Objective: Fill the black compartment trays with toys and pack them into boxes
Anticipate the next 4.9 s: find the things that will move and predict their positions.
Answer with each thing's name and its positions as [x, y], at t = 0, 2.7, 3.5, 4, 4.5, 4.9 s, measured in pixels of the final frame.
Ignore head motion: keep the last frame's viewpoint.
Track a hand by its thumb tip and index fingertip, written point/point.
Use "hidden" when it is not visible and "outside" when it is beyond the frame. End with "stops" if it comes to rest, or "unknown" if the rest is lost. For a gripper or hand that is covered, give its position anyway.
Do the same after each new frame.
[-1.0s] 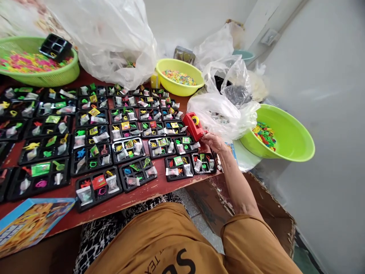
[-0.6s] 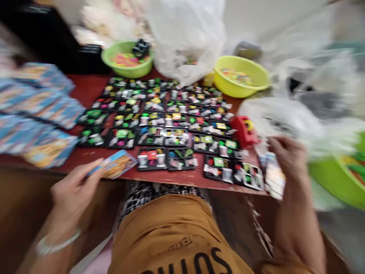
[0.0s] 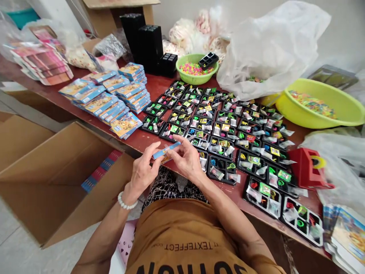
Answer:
blue and orange printed toy box: [166, 152] [126, 123] stops
blue and orange printed toy box: [350, 240] [235, 192] [186, 191] [186, 195] [181, 184] [179, 186]
right hand: [167, 150]/[169, 135] [292, 204]/[286, 206] [197, 187]/[202, 173] [195, 195]/[197, 181] [189, 179]/[193, 184] [188, 184]/[185, 170]

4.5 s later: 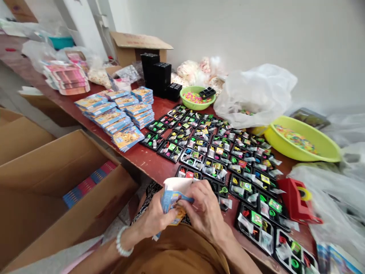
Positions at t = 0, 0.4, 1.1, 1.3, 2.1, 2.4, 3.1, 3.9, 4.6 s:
blue and orange printed toy box: [174, 203] [174, 205] [177, 208] [179, 208] [187, 204] [193, 205] [173, 207] [164, 213] [163, 215]
right hand: [182, 197]/[186, 203] [182, 202]/[179, 188] [181, 205]/[188, 181] [188, 207]/[192, 203] [181, 214]/[180, 210] [184, 219]/[182, 222] [187, 198]/[178, 197] [174, 205]/[174, 186] [173, 197]/[175, 199]

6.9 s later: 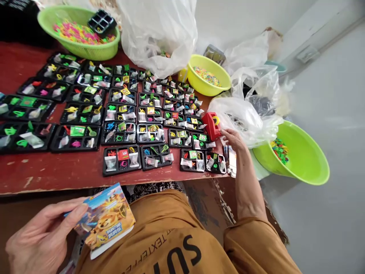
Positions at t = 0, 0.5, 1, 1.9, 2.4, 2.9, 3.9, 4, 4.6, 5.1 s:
blue and orange printed toy box: hidden hidden [103, 223] [77, 252] [72, 255] [77, 250] [68, 184] [75, 182] [50, 194] [69, 186]
black compartment tray with toys and red packet: [122, 160] [122, 160] [122, 160] [122, 160] [122, 160] [122, 160] [122, 160] [122, 160] [120, 161] [104, 170]

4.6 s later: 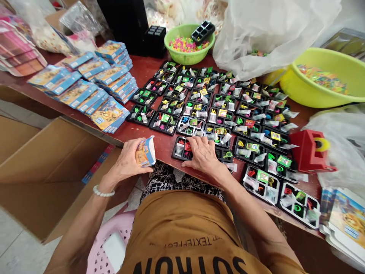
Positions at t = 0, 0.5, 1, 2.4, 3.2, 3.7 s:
blue and orange printed toy box: [145, 153] [153, 153] [156, 153] [167, 189] [172, 195] [172, 192]
black compartment tray with toys and red packet: [186, 149] [176, 151] [172, 153] [164, 175] hidden hidden
left hand: [149, 167]/[145, 140] [152, 167]/[151, 138] [155, 167]/[155, 138] [163, 190]/[147, 175] [163, 186]/[159, 183] [163, 180]/[166, 174]
right hand: [183, 162]/[186, 140] [171, 165]/[174, 140] [166, 168]/[169, 142] [177, 181]/[175, 168] [178, 181]/[182, 179] [174, 173]/[182, 174]

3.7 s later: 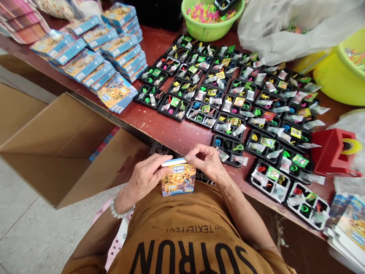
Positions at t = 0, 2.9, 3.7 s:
blue and orange printed toy box: [178, 177] [199, 134] [190, 132]
left hand: [169, 165]/[173, 159] [181, 132]/[185, 128] [177, 137]/[183, 124]
right hand: [181, 158]/[189, 161] outside [187, 133]/[193, 127]

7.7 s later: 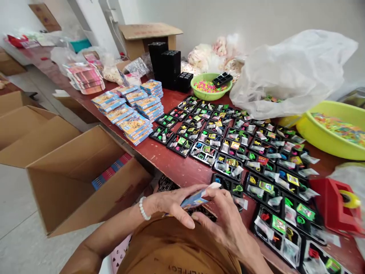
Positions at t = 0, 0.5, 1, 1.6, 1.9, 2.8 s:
blue and orange printed toy box: [197, 199] [190, 196] [173, 192] [178, 198] [178, 206] [177, 213]
left hand: [191, 231]/[214, 190] [193, 201]/[192, 205] [183, 212]/[191, 193] [178, 191]/[166, 172] [171, 192]/[168, 188] [172, 194]/[171, 194]
right hand: [198, 202]/[200, 201] [196, 190]/[195, 192] unknown

